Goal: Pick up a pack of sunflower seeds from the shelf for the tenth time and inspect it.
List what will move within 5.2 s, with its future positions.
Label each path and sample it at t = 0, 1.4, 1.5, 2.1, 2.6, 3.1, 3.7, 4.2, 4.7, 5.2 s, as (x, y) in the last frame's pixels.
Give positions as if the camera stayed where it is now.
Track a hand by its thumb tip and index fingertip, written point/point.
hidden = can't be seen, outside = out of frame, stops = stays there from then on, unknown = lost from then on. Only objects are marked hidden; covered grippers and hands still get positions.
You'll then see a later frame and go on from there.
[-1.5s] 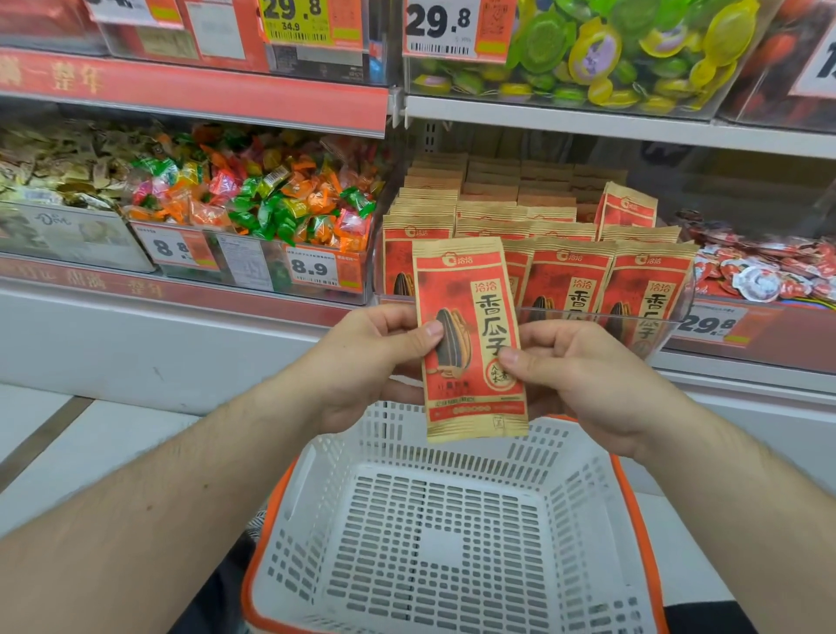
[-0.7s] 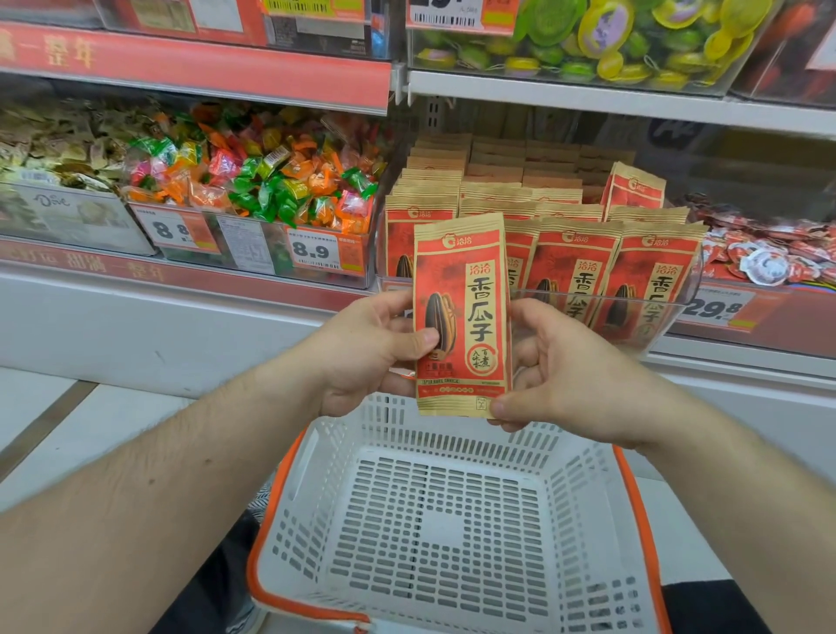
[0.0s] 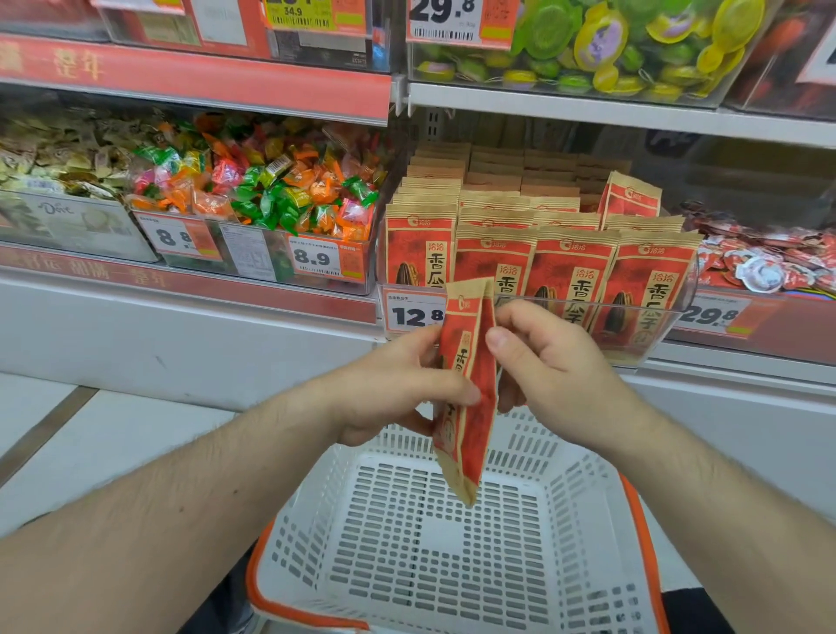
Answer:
red and tan sunflower seed pack: (466, 386) (449, 366) (451, 365) (443, 352) (450, 344) (456, 364) (464, 347) (468, 345) (470, 341) (471, 329)
left hand: (476, 396)/(489, 351) (443, 322)/(449, 331) (439, 321)/(448, 333) (449, 312)/(440, 315) (486, 334)/(443, 326) (436, 344)/(463, 325) (442, 322)/(459, 299) (445, 324)/(459, 301) (448, 326)/(462, 307) (455, 340)/(467, 303)
right hand: (488, 329)/(479, 349) (467, 409)/(489, 442) (471, 408)/(493, 441) (442, 401)/(494, 424) (450, 356)/(464, 372) (467, 324)/(479, 307) (497, 312)/(489, 320) (503, 311)/(497, 320) (509, 303)/(496, 310) (488, 357)/(474, 341)

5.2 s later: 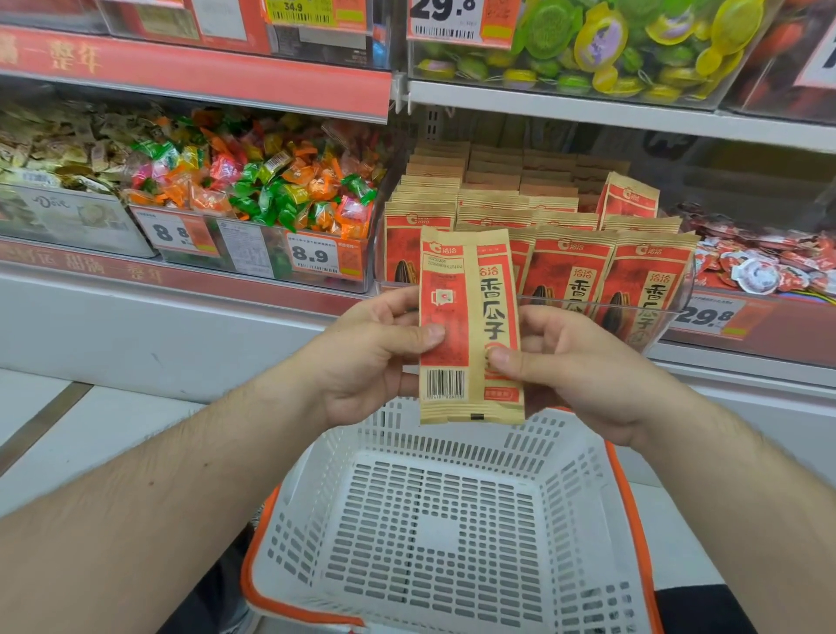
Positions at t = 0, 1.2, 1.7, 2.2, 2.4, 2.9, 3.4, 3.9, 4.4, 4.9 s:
red and tan sunflower seed pack: (469, 327) (450, 375) (463, 407) (466, 407) (466, 404) (445, 360) (445, 361) (454, 357) (455, 327) (424, 178)
left hand: (453, 337)/(465, 301) (470, 356)/(474, 367) (486, 401)/(492, 388) (476, 358)/(487, 393) (476, 352)/(484, 385) (446, 314)/(450, 341) (456, 324)/(456, 344) (438, 303)/(463, 318) (379, 238)/(408, 252) (353, 251)/(360, 240)
right hand: (486, 355)/(472, 339) (440, 430)/(454, 372) (477, 344)/(484, 370) (476, 338)/(490, 366) (474, 332)/(484, 362) (461, 404)/(500, 436) (461, 405)/(476, 425) (461, 360)/(472, 344) (480, 326)/(478, 326) (436, 168)/(434, 152)

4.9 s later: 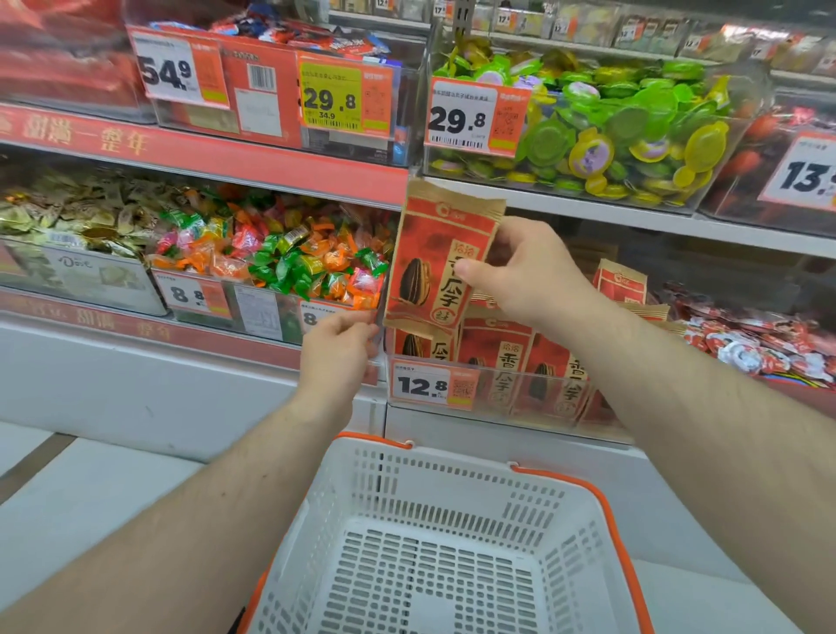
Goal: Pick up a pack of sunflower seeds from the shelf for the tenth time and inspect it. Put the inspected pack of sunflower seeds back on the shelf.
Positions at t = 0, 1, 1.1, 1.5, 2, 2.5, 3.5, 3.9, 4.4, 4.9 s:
red and tan sunflower seed pack: (438, 265) (425, 333) (423, 340) stops
red and tan sunflower seed pack: hidden hidden hidden hidden hidden hidden hidden hidden (501, 253) (528, 229)
left hand: (367, 325)/(373, 315) (398, 341)/(388, 328) (398, 340)/(387, 329) (406, 317)/(395, 290) (500, 251)/(503, 245) (515, 265)/(502, 251) (528, 319)/(506, 257) (521, 343)/(507, 266) (524, 342)/(509, 271) (510, 272)/(491, 237)
right hand: (450, 261)/(449, 246) (421, 319)/(439, 308) (417, 329)/(426, 315) (416, 310)/(427, 294) (505, 275)/(507, 270) (522, 269)/(524, 264) (495, 256)/(501, 271) (488, 244)/(499, 274) (511, 246)/(514, 273) (567, 214)/(546, 243)

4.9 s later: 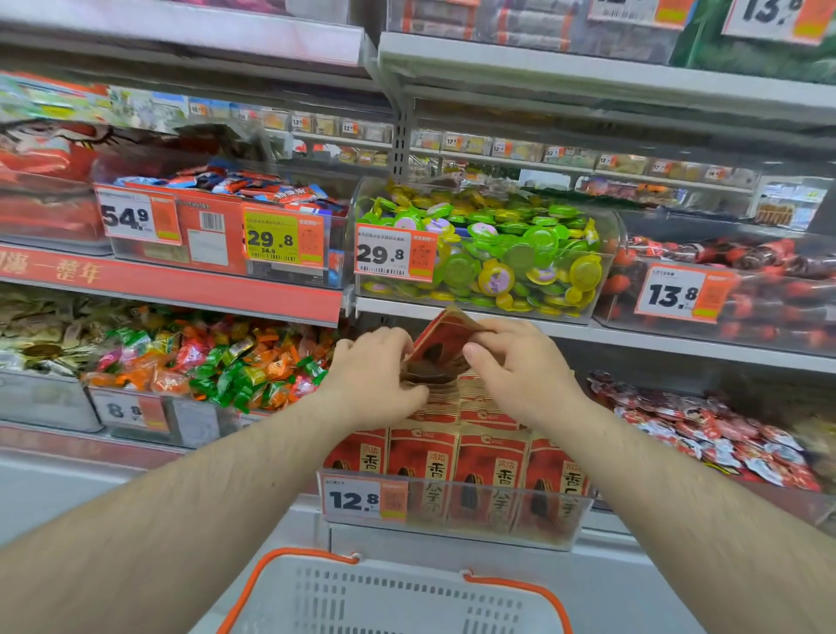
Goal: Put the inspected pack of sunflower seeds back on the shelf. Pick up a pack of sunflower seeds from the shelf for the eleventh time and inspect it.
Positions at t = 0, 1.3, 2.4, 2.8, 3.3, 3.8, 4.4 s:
red and tan sunflower seed pack: (441, 346) (388, 557) (397, 550) (401, 547) (403, 520) (397, 506) (383, 522)
left hand: (430, 384)/(414, 352) (376, 475)/(388, 480) (367, 494)/(371, 486) (374, 500)/(381, 499) (386, 525)/(396, 515) (387, 544)/(398, 506) (414, 559)/(400, 513)
right hand: (466, 339)/(460, 357) (421, 479)/(417, 485) (415, 518)/(405, 518) (424, 504)/(413, 529) (425, 523)/(414, 532) (412, 598)/(406, 538) outside/(395, 564)

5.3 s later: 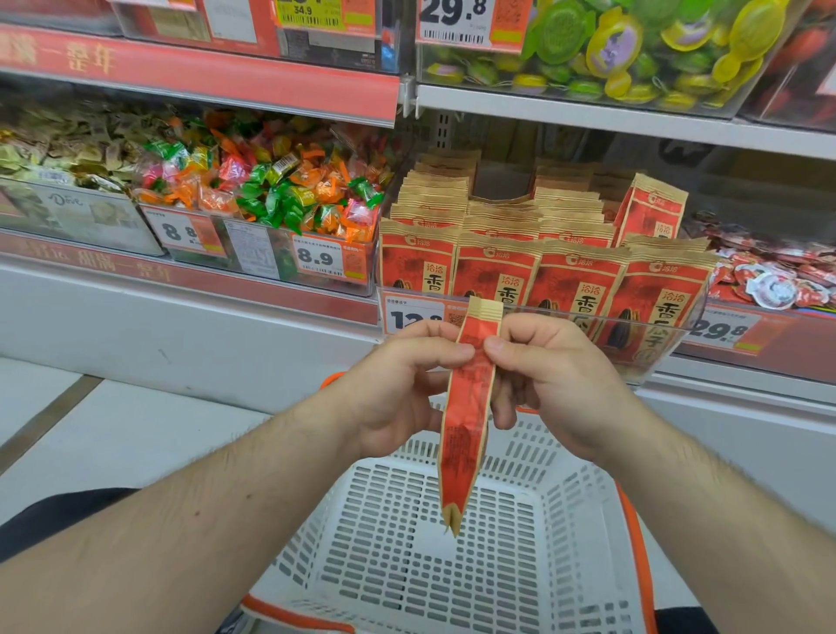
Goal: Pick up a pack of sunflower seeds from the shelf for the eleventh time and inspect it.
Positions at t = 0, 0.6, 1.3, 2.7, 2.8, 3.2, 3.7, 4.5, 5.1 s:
red and tan sunflower seed pack: (468, 412) (455, 379) (455, 375) (468, 367) (459, 369) (463, 365) (462, 355) (467, 356) (468, 343)
left hand: (485, 353)/(476, 354) (445, 320)/(443, 329) (450, 323)/(434, 330) (452, 335)/(471, 327) (438, 330)/(463, 323) (439, 337)/(462, 315) (436, 342)/(459, 320) (442, 339)/(456, 330) (443, 360)/(459, 329)
right hand: (480, 341)/(492, 371) (472, 449)/(486, 464) (464, 445)/(485, 456) (420, 417)/(469, 329) (434, 381)/(461, 343) (500, 330)/(495, 346) (502, 319)/(493, 346) (499, 329)/(487, 350) (490, 371)/(480, 370)

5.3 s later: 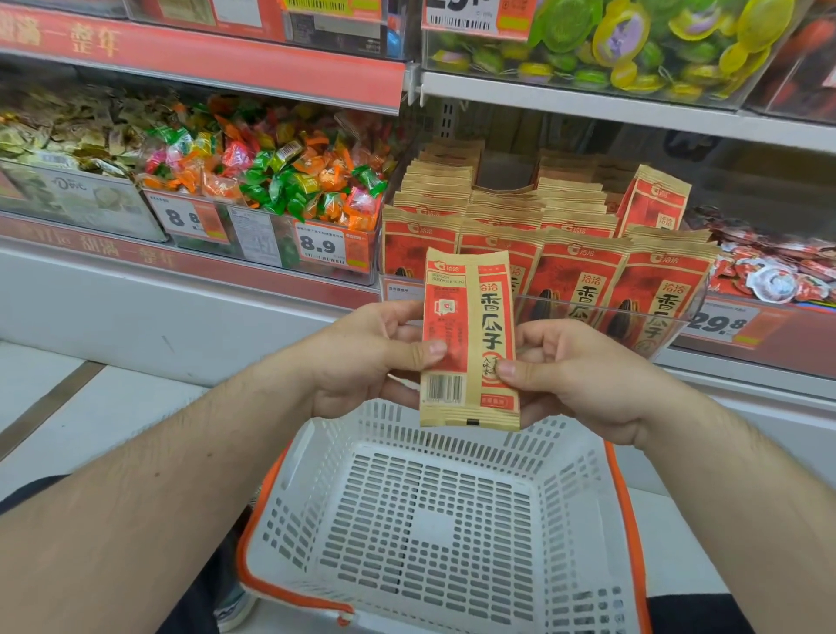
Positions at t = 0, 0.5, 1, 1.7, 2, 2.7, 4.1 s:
red and tan sunflower seed pack: (469, 340) (469, 337) (474, 336) (444, 364) (457, 382) (461, 389) (463, 357)
left hand: (459, 358)/(467, 318) (454, 374)/(471, 327) (446, 356)/(466, 317) (474, 369)/(458, 325) (478, 380)/(478, 338) (466, 330)/(461, 339) (449, 313)/(462, 294)
right hand: (491, 372)/(480, 368) (512, 396)/(471, 364) (484, 370)/(472, 343) (456, 364)/(462, 364) (481, 330)/(490, 365) (455, 345)/(485, 386) (436, 412)/(450, 343)

